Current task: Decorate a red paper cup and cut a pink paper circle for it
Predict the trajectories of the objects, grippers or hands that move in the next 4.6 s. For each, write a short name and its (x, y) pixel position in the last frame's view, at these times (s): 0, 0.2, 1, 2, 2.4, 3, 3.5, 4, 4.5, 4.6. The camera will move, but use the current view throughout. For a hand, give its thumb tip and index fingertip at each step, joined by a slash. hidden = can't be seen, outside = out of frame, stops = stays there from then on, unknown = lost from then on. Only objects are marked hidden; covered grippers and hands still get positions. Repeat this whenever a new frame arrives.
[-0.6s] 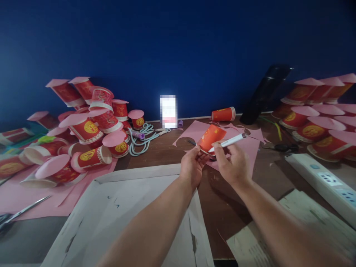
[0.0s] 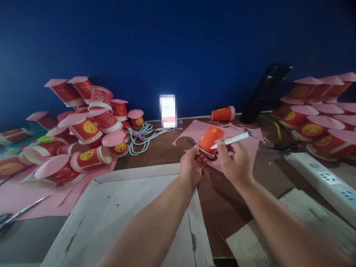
red paper cup with gold print: (211, 140) (211, 141) (210, 139) (210, 135) (203, 133) (205, 133) (206, 134) stops
white marker pen: (231, 141) (232, 140) (231, 142) (234, 141) (232, 146) (223, 148) (224, 145) (228, 143) stops
left hand: (198, 146)/(199, 146) (198, 147)/(199, 146) (197, 146)/(197, 147) (209, 146)/(208, 149) (202, 143)/(201, 146) (206, 143)/(205, 145) stops
right hand: (218, 141)/(217, 144) (219, 141)/(218, 143) (220, 141)/(218, 144) (222, 134)/(228, 128) (218, 142)/(215, 137) (211, 146)/(207, 144) (213, 143)/(209, 142) (217, 141)/(213, 140) stops

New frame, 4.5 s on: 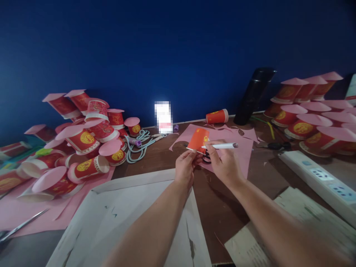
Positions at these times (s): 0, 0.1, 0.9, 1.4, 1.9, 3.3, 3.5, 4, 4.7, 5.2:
red paper cup with gold print: (199, 140) (198, 141) (200, 144) (200, 143) (200, 143) (200, 143) (200, 143) (199, 142) (208, 143) (201, 141)
white marker pen: (220, 146) (220, 147) (219, 146) (218, 145) (218, 146) (222, 143) (220, 143) (233, 142) (223, 146) (232, 145)
left hand: (198, 150)/(198, 151) (198, 149)/(199, 151) (197, 150)/(197, 154) (197, 151)/(196, 153) (196, 151)/(195, 154) (195, 150)/(194, 154) (193, 151)/(193, 153) (192, 150)/(191, 153) (210, 156)/(210, 157) (201, 151)/(201, 152)
right hand: (209, 146)/(206, 145) (209, 146)/(206, 145) (208, 145)/(206, 147) (207, 146)/(204, 149) (206, 146)/(204, 150) (210, 144)/(209, 146) (209, 144)/(209, 150) (220, 138)/(216, 137) (209, 140)/(210, 143) (221, 140)/(216, 134)

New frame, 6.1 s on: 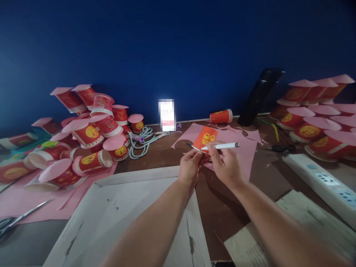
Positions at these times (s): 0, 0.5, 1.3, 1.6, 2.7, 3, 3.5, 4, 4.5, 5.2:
white marker pen: (220, 146) (224, 144) (222, 145) (223, 145) (222, 144) (222, 144) (224, 144) (226, 143) (225, 144) (235, 147)
left hand: (206, 150)/(206, 151) (206, 149)/(205, 152) (204, 149)/(202, 153) (204, 149)/(202, 153) (202, 149)/(201, 152) (202, 150)/(201, 153) (201, 149)/(200, 153) (201, 150)/(200, 153) (200, 151)/(197, 153) (198, 148)/(196, 152)
right hand: (210, 147)/(207, 146) (213, 144)/(210, 144) (212, 145)/(209, 147) (212, 144)/(210, 147) (211, 145)/(209, 150) (211, 145)/(209, 150) (213, 144)/(211, 146) (215, 142)/(213, 144) (213, 143)/(211, 146) (226, 138)/(223, 133)

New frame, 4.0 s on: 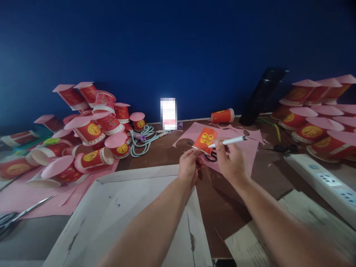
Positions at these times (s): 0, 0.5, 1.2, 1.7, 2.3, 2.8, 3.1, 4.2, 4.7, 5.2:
red paper cup with gold print: (205, 139) (206, 140) (206, 139) (214, 141) (206, 137) stops
white marker pen: (228, 142) (227, 143) (237, 145) (230, 145) (239, 143) (230, 149) (227, 148) (225, 147) (229, 146) (229, 145)
right hand: (217, 141)/(215, 142) (215, 142)/(213, 145) (229, 137)/(225, 131) (216, 137)/(216, 141) (231, 136)/(229, 127) (215, 145)/(213, 142) (214, 146)/(211, 143) (212, 146)/(209, 149) (216, 143)/(213, 145) (216, 143)/(214, 146)

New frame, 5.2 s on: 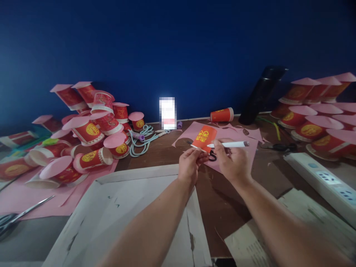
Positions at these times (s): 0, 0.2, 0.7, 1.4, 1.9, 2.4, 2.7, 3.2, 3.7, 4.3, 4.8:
white marker pen: (228, 145) (225, 146) (226, 145) (231, 144) (228, 145) (229, 144) (235, 140) (227, 144) (228, 147) (225, 146) (222, 147)
left hand: (204, 148)/(202, 151) (202, 147)/(201, 151) (200, 148)/(199, 149) (200, 148)/(199, 150) (198, 147)/(195, 149) (198, 147)/(195, 149) (198, 146)/(196, 149) (210, 150)/(209, 152) (203, 148)/(201, 150) stops
right hand: (215, 142)/(213, 146) (212, 144)/(212, 151) (214, 143)/(212, 149) (218, 140)/(215, 144) (215, 142)/(212, 150) (216, 141)/(214, 148) (223, 134)/(228, 129) (216, 136)/(216, 136) (213, 146)/(210, 141) (213, 145)/(209, 142) (210, 147)/(207, 146)

